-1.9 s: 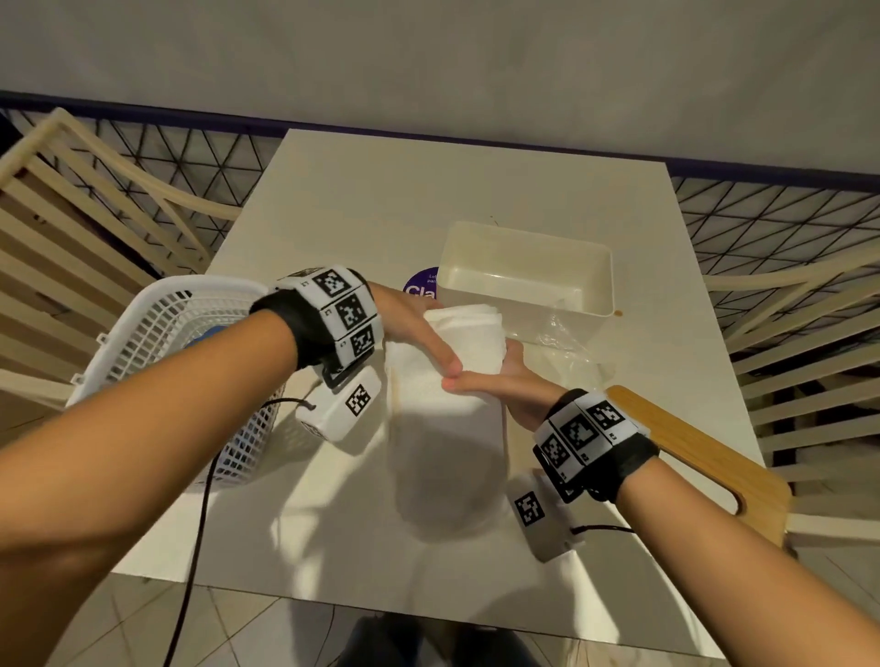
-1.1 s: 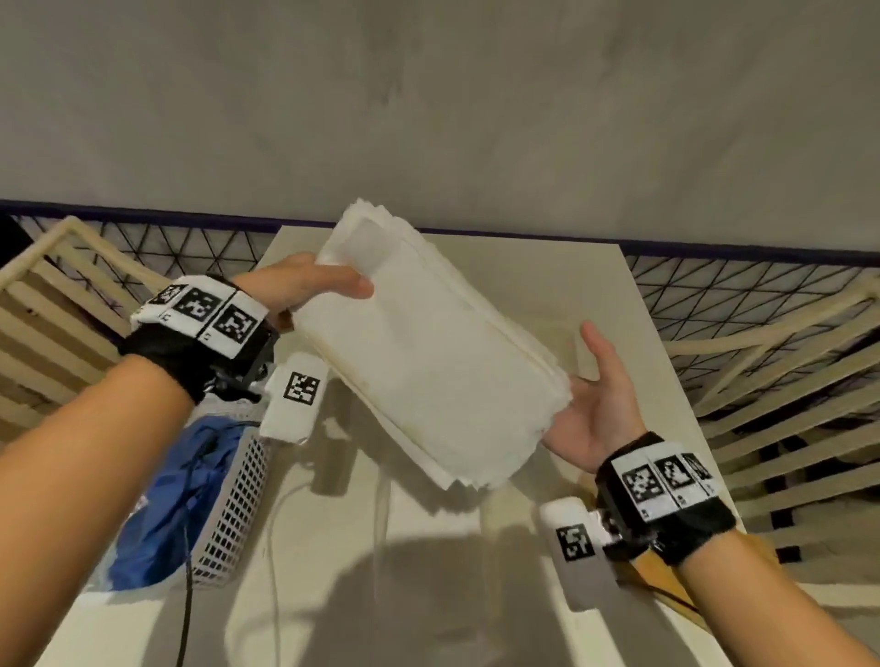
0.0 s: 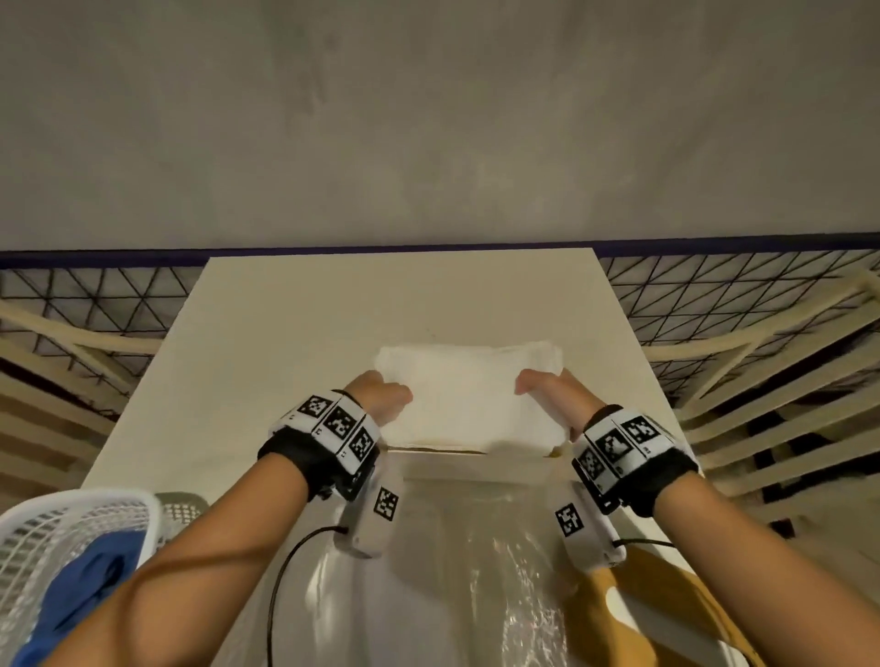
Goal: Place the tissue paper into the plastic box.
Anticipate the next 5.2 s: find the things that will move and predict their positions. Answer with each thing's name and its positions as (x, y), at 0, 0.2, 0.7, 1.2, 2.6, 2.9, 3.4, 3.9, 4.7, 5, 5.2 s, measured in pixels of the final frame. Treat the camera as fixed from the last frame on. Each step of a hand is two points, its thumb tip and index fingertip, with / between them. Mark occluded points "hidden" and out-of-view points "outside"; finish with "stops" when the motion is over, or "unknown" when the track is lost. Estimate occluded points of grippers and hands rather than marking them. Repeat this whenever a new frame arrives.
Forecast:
stack of white tissues: (469, 396) (468, 399) (467, 408) (466, 417) (458, 451) stops
stack of white tissues: (406, 584) (406, 584) (406, 584) (406, 584) (403, 617) (403, 628) (409, 636) (410, 630) (386, 647) (375, 663) (361, 625)

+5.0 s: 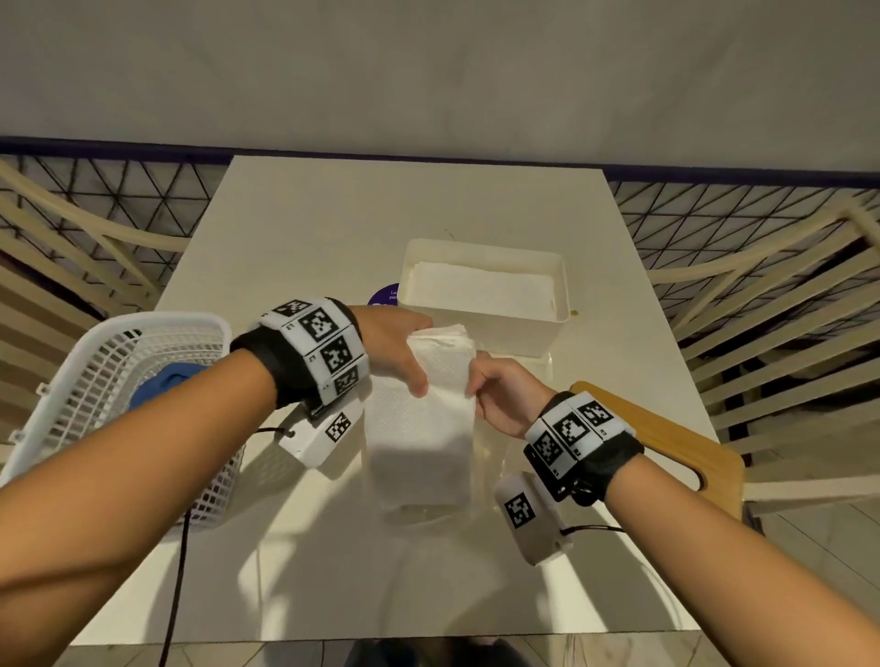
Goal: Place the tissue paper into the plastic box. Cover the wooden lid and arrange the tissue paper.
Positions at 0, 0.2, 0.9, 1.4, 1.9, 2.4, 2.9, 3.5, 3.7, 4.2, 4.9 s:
stack of white tissues: (421, 419) (420, 368) (494, 220) (487, 282) (487, 283) (477, 283) stops
slotted wooden lid: (657, 451) (657, 451) (657, 451) (657, 451) (657, 451) (657, 451) (653, 456) (602, 308) (522, 271) (484, 280) (465, 285)
left hand: (428, 396)/(437, 360) (415, 328)/(436, 291) (460, 202)/(431, 209) (434, 267)/(417, 245) (461, 294)/(456, 281) (544, 299)/(542, 289) (606, 426)/(602, 429) (519, 295)/(510, 258) (434, 276)/(420, 246) (414, 289)/(401, 262) (397, 293)/(382, 264)
right hand: (451, 388)/(446, 371) (489, 295)/(441, 341) (539, 199)/(545, 209) (532, 279)/(540, 273) (540, 307)/(530, 310) (605, 294)/(595, 284) (721, 483)/(728, 490) (697, 334)/(697, 312) (609, 284)/(608, 266) (567, 285)/(564, 268) (544, 276)/(547, 267)

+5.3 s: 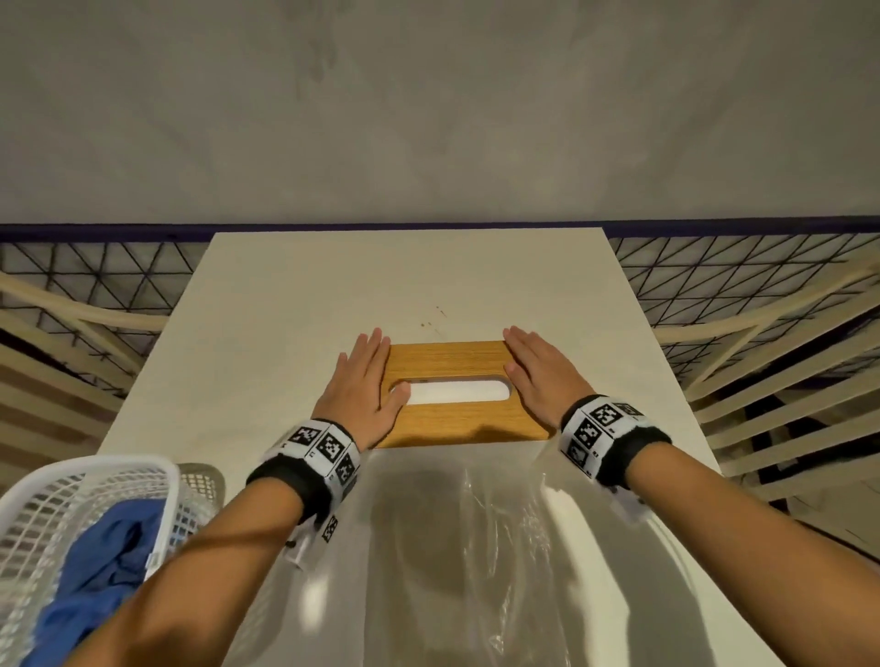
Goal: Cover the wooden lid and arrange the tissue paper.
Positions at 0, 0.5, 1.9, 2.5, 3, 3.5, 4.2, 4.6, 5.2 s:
stack of white tissues: (454, 392) (454, 392) (454, 392) (430, 369) (435, 368) (431, 368) (435, 368) (413, 373) (416, 375)
slotted wooden lid: (454, 392) (453, 397) (419, 376) (408, 372) stops
white plastic box: (458, 451) (456, 449) (425, 429) (433, 425) (439, 424) (437, 425) (430, 424) (416, 427) (416, 427)
left hand: (408, 378)/(384, 330) (412, 383)/(390, 342) (412, 370)/(402, 378) (411, 382)/(403, 389) (426, 383)/(410, 385) (420, 374)/(403, 385) (417, 372)/(411, 381) (405, 375)/(405, 373) (415, 369)/(431, 347)
right hand: (509, 361)/(507, 329) (506, 360)/(500, 336) (490, 385)/(491, 381) (484, 374)/(488, 377) (487, 371)/(490, 376) (486, 370)/(493, 371) (468, 347)/(462, 325) (422, 370)/(425, 369) (421, 387)/(418, 381)

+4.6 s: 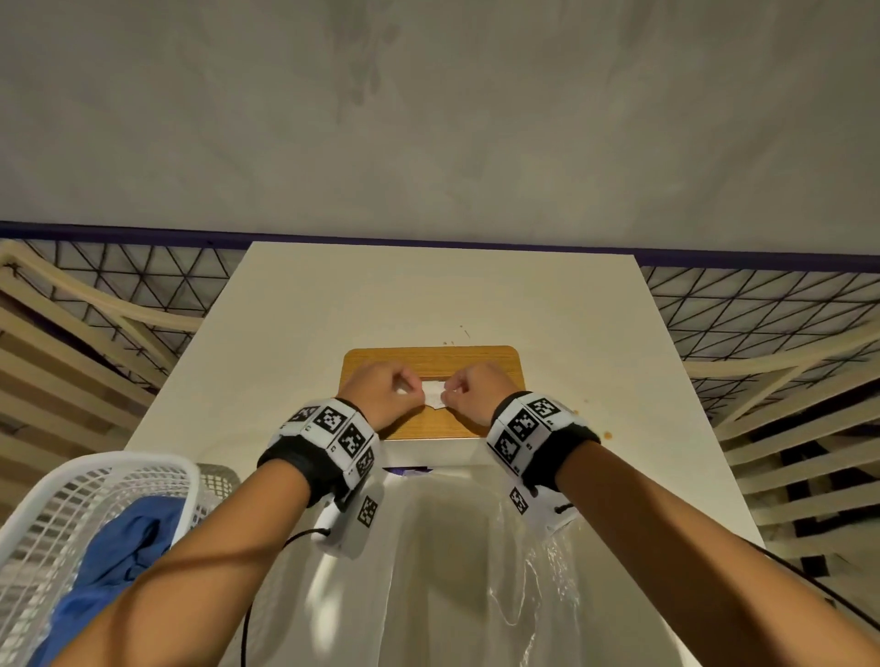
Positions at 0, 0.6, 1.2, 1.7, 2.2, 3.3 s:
stack of white tissues: (433, 393) (436, 396) (433, 396) (431, 384) (431, 385) (404, 365)
slotted wooden lid: (433, 392) (433, 392) (433, 392) (433, 392) (433, 392) (402, 374)
white plastic box: (433, 450) (433, 450) (433, 450) (433, 450) (433, 450) (400, 428)
left hand: (425, 395)/(425, 393) (435, 390)/(452, 369) (409, 408)/(412, 384) (378, 387)/(375, 378) (367, 374)/(363, 373) (337, 414)/(327, 385)
right hand: (442, 391)/(446, 390) (440, 408)/(437, 402) (451, 410)/(445, 393) (483, 382)/(482, 371) (497, 370)/(497, 371) (497, 396)/(482, 394)

